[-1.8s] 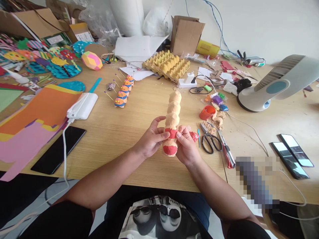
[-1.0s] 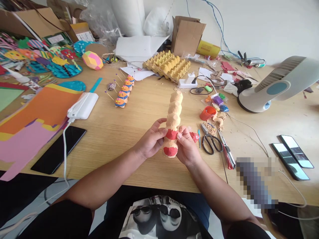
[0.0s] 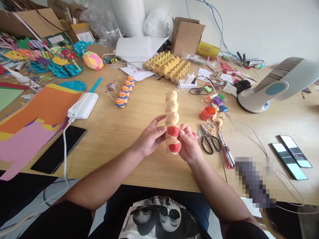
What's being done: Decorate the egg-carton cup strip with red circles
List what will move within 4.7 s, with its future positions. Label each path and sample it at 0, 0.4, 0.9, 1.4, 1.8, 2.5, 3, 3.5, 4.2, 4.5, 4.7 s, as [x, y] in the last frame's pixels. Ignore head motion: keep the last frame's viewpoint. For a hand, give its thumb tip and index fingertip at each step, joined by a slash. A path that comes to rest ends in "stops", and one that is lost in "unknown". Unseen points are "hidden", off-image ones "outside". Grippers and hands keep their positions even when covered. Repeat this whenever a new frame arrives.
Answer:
left hand: [167, 127]/[167, 117] [168, 127]/[167, 119] [168, 128]/[168, 119] [169, 128]/[171, 121] [169, 128]/[171, 120] [171, 134]/[167, 118] [171, 135]/[165, 118] [170, 130]/[168, 120] [170, 133]/[167, 119] stops
right hand: [180, 130]/[182, 130] [179, 130]/[181, 130] [174, 136]/[181, 131] [175, 135]/[182, 133] [178, 134]/[182, 134] [176, 134]/[182, 133] [173, 136]/[179, 134] [173, 135]/[178, 134] [176, 133]/[180, 133] stops

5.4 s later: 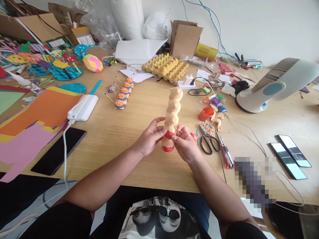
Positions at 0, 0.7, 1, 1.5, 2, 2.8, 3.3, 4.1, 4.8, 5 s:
left hand: [167, 129]/[166, 119] [169, 131]/[166, 120] [169, 131]/[167, 120] [167, 131]/[166, 120] [167, 130]/[165, 120] [171, 136]/[167, 120] [170, 134]/[167, 119] [167, 130]/[167, 119] stops

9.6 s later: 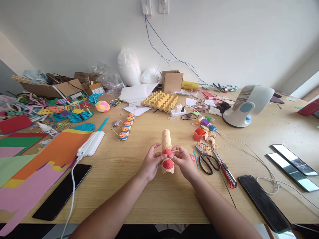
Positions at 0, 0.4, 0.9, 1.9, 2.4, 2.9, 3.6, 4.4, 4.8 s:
left hand: [167, 154]/[160, 145] [168, 155]/[162, 145] [168, 155]/[162, 144] [165, 153]/[166, 149] [168, 155]/[165, 149] [169, 156]/[165, 150] [169, 157]/[164, 152] [168, 156]/[165, 151] [167, 162]/[169, 155]

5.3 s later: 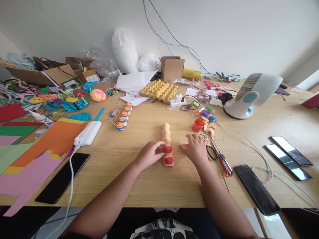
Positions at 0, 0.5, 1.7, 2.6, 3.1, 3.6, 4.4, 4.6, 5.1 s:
small plastic bag of red clay: [186, 145] [180, 141] [170, 149] [169, 151] [169, 151] [169, 149] [169, 147] [172, 148] [170, 151]
left hand: [164, 153]/[167, 145] [163, 145]/[166, 144] [164, 147]/[165, 150] [166, 152]/[168, 148] [166, 150]/[168, 149] [163, 147]/[164, 149] [164, 145]/[158, 135] [165, 148]/[160, 135] [167, 149]/[159, 138]
right hand: [181, 143]/[185, 138] [172, 145]/[176, 134] [163, 157]/[165, 141] [162, 159]/[164, 143] [164, 155]/[162, 143] [162, 155]/[162, 141] [163, 151]/[164, 144] [166, 146]/[167, 149] [167, 147]/[169, 152]

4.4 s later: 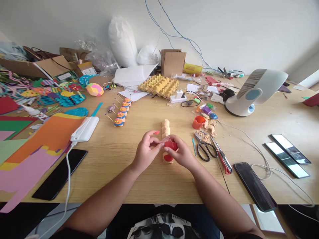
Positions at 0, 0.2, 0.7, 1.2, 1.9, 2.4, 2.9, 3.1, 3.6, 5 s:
small plastic bag of red clay: [170, 145] [173, 145] [172, 148] [183, 148] hidden hidden hidden hidden hidden [190, 148]
small pinch of red clay: [157, 133] [158, 132] [157, 134] [156, 133] [167, 142] [166, 145] [166, 145] [167, 145] [165, 142] [168, 142]
left hand: [164, 143]/[158, 132] [165, 145]/[160, 132] [167, 146]/[159, 135] [150, 132]/[157, 133] [154, 136]/[170, 144] [166, 146]/[168, 144] [165, 147]/[167, 146] [165, 146]/[166, 147] [165, 142]/[165, 142] [168, 143]/[165, 143]
right hand: [163, 148]/[164, 141] [166, 143]/[167, 146] [167, 144]/[170, 149] [181, 142]/[180, 142] [169, 143]/[166, 143] [167, 145]/[167, 150] [167, 145]/[166, 150] [167, 145]/[166, 149] [173, 136]/[172, 139] [168, 137]/[168, 142]

